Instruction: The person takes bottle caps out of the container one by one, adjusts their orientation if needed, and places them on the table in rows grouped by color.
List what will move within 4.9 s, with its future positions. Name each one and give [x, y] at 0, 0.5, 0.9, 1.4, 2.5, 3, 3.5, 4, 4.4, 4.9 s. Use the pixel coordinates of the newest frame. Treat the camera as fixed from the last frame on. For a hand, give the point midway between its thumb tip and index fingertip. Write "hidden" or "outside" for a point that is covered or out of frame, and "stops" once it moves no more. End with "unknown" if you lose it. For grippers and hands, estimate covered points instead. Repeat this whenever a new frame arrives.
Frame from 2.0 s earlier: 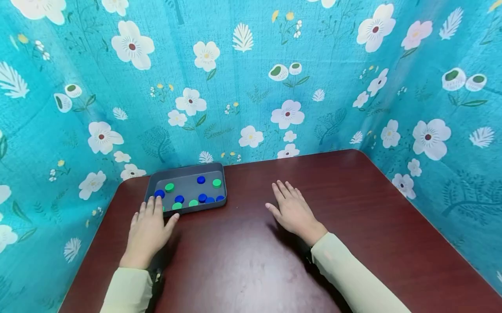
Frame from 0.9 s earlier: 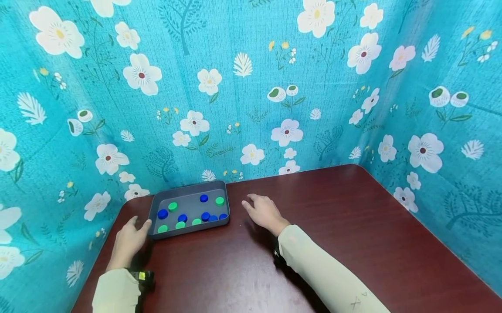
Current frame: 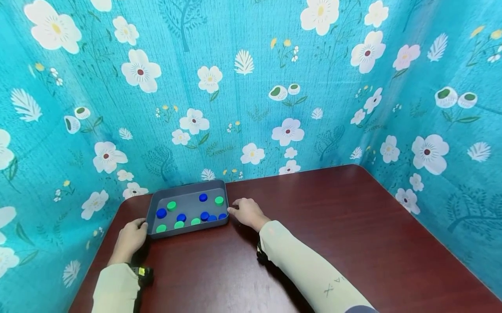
gray rectangular tray: [187, 210] [192, 210] [197, 212] [209, 213] [236, 218] [245, 218] [250, 221] stops
left hand: [146, 222] [153, 223] [159, 226] [171, 227] [199, 230] [208, 232] [213, 234] [214, 234] [209, 209] [214, 202]
right hand: [234, 208] [237, 211] [243, 214] [255, 216] [284, 222] [293, 224] [298, 226] stops

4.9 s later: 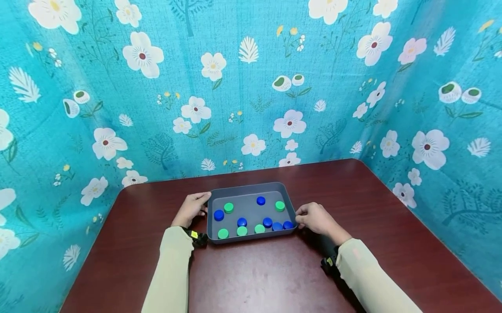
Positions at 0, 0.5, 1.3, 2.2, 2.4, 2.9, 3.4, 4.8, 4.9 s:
right hand: [301, 219] [301, 218] [298, 213] [276, 194] [274, 196] [254, 202] [226, 208] [220, 213] [220, 214]

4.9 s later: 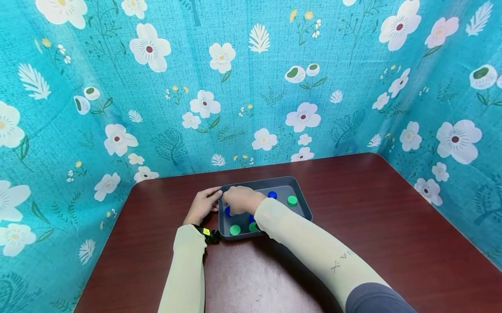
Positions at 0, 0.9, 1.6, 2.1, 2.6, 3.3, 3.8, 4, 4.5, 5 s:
blue bottle cap: [228, 210] [228, 212] [228, 211] [227, 209] [229, 206] [229, 207] [230, 216] [228, 220] [225, 230] [221, 240]
right hand: [230, 212] [233, 215] [232, 213] [232, 210] [231, 206] [231, 207] [234, 217] [231, 220] [229, 230] [224, 240]

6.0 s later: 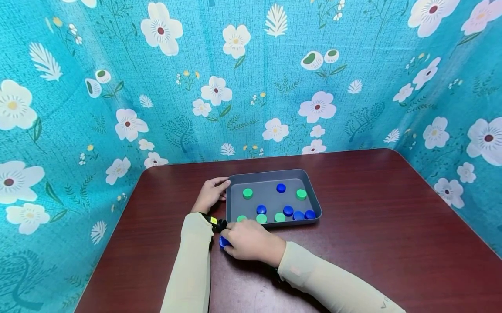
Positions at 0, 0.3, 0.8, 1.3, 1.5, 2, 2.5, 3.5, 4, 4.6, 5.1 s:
right hand: [230, 244] [232, 246] [231, 249] [231, 250] [230, 249] [230, 250] [229, 246] [243, 222] [248, 215] [253, 209] [258, 207]

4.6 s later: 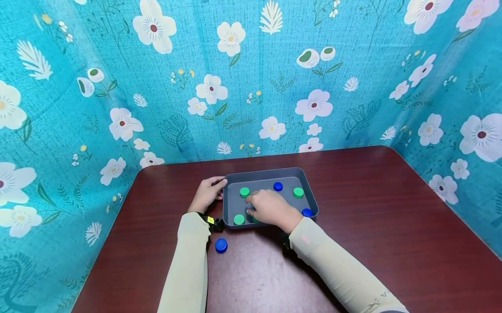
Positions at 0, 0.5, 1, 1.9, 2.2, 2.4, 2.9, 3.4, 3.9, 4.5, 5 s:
blue bottle cap: [258, 209] [258, 209] [255, 208] [256, 207] [257, 207] [256, 206] [258, 206] [256, 205] [255, 204] [254, 203] [248, 205]
right hand: [250, 209] [255, 207] [256, 207] [259, 208] [260, 208] [261, 206] [262, 205] [260, 206] [258, 206] [257, 204] [249, 207]

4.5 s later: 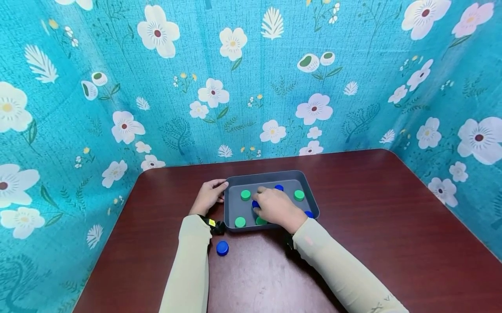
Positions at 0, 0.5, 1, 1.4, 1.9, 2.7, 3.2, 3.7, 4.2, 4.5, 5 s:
blue bottle cap: [256, 205] [249, 207] [245, 213] [241, 221] [240, 228] [236, 238] [237, 243] stops
right hand: [258, 206] [251, 209] [246, 214] [242, 222] [239, 230] [238, 241] [239, 244] [240, 246] stops

